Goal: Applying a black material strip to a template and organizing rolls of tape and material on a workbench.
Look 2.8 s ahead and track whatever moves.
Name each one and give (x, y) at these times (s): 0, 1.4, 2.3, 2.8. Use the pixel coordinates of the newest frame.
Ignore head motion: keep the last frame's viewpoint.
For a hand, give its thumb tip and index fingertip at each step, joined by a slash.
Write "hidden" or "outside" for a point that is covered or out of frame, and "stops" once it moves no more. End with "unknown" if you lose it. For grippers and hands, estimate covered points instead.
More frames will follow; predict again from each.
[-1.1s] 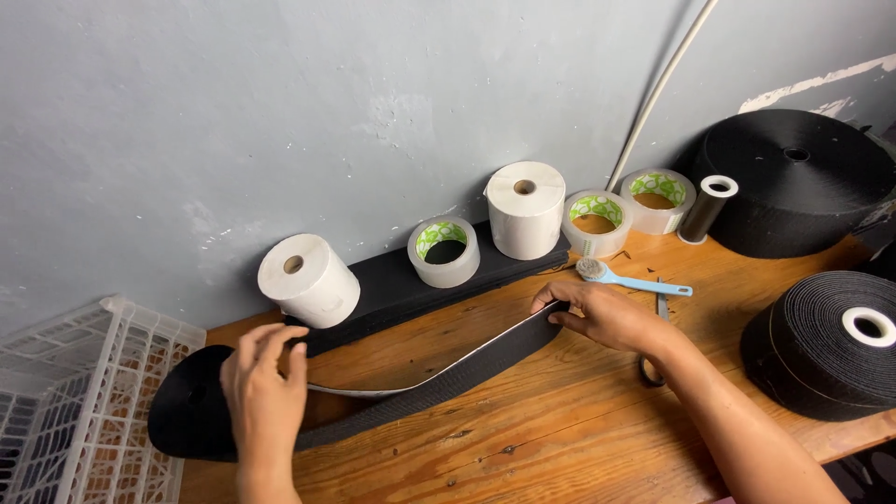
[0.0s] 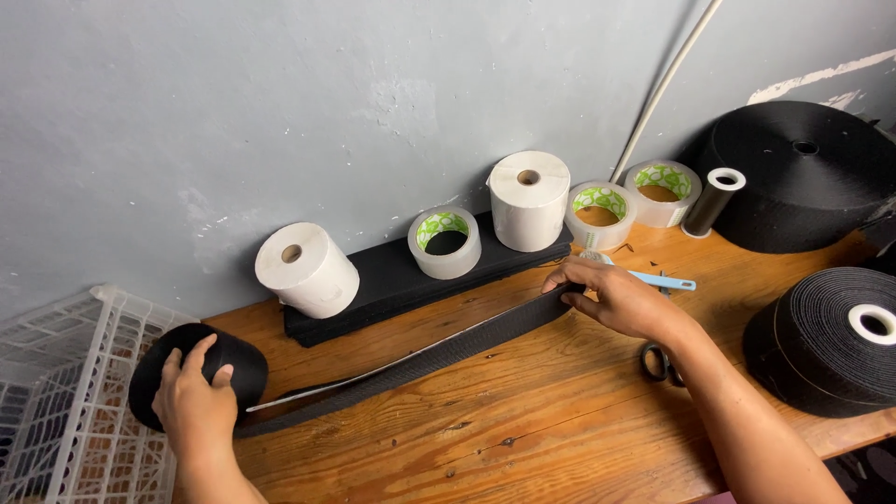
black hook-and-loop strip: (427, 364) (442, 347) (442, 348) (440, 336)
long white template strip: (406, 357) (415, 332) (415, 335) (416, 343)
left hand: (225, 370)/(212, 337) (401, 350)/(396, 335) (403, 350)/(396, 341) (406, 357)/(406, 342)
right hand: (567, 295)/(547, 291) (570, 293)/(577, 289) (575, 288)/(584, 290) (579, 286)/(579, 279)

